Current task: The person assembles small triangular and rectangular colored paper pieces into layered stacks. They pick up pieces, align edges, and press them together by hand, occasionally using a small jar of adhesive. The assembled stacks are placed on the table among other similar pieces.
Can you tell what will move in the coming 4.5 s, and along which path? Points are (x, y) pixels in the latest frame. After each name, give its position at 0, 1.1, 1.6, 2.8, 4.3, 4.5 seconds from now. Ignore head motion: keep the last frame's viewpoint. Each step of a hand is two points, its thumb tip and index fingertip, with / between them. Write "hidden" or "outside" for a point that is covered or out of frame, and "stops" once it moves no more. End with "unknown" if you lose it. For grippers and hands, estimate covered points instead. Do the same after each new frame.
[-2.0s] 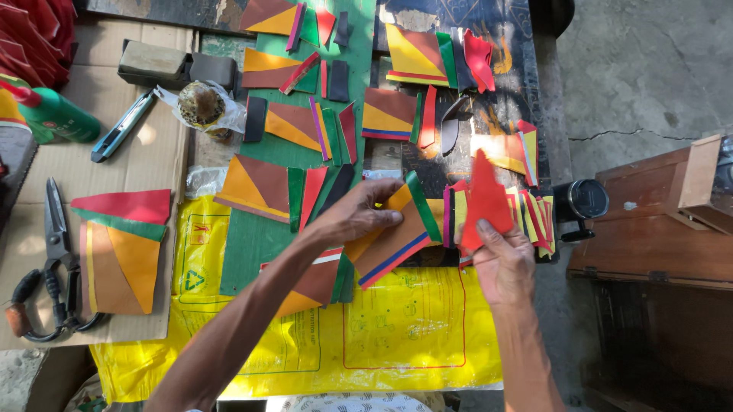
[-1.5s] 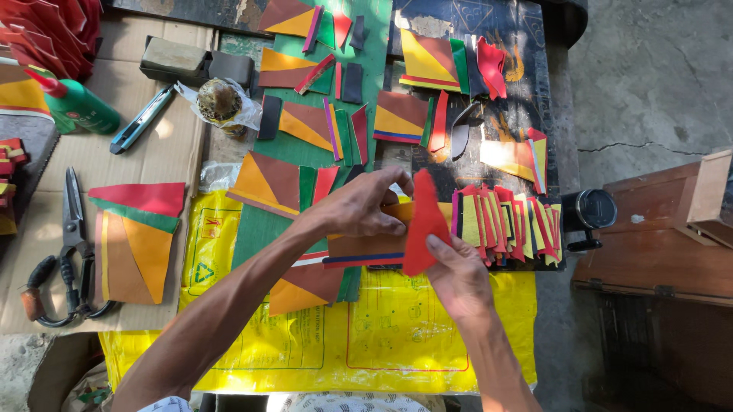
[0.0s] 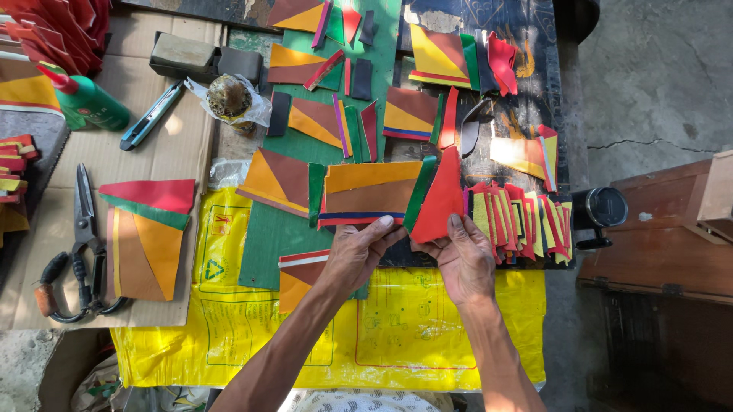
right hand: (456, 219)/(443, 211) (493, 211)/(447, 201) (494, 212)/(447, 203) (458, 214)/(453, 204) (489, 212)/(460, 201) (478, 213)/(457, 200)

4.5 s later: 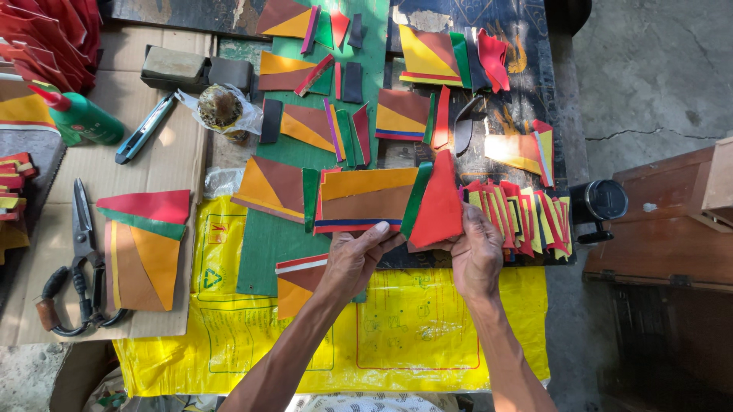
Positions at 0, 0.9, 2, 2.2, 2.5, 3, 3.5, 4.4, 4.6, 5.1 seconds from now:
orange and brown patchwork panel with green edge and blue stripe: (369, 200) (356, 200) (361, 200) (363, 200) (361, 204) (354, 223) (347, 227) (351, 234) (349, 235) (351, 240)
red triangular piece: (439, 206) (429, 204) (432, 207) (433, 208) (436, 206) (433, 207) (424, 213) (422, 225) (421, 231) (420, 233)
left hand: (381, 224)/(383, 209) (392, 230)/(379, 209) (396, 227)/(386, 213) (398, 227)/(388, 215) (373, 222)/(360, 201) (389, 237)/(395, 199) (388, 238)/(407, 206) (389, 245)/(400, 215) (391, 242)/(391, 216) (392, 243)/(406, 216)
right hand: (471, 212)/(451, 200) (410, 235)/(425, 205) (414, 232)/(431, 208) (415, 231)/(430, 207) (416, 230)/(435, 204) (412, 241)/(427, 207) (404, 247)/(425, 206) (414, 243)/(423, 212) stops

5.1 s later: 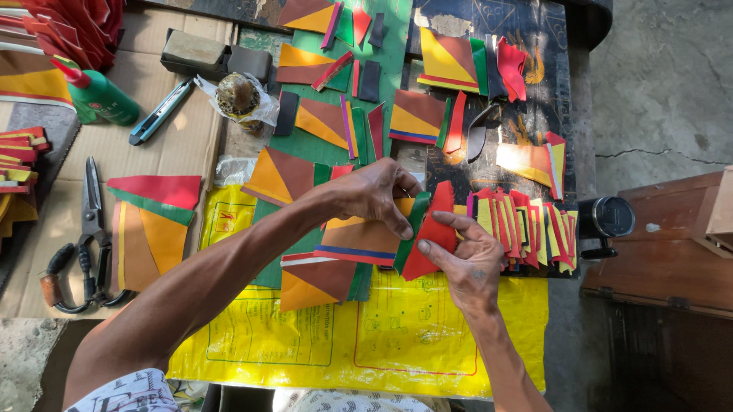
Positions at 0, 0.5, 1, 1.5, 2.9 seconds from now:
orange and brown patchwork panel with green edge and blue stripe: (364, 236) (363, 238) (363, 242) (360, 247) (359, 255)
red triangular piece: (432, 233) (430, 238) (428, 242) (424, 248) (422, 259)

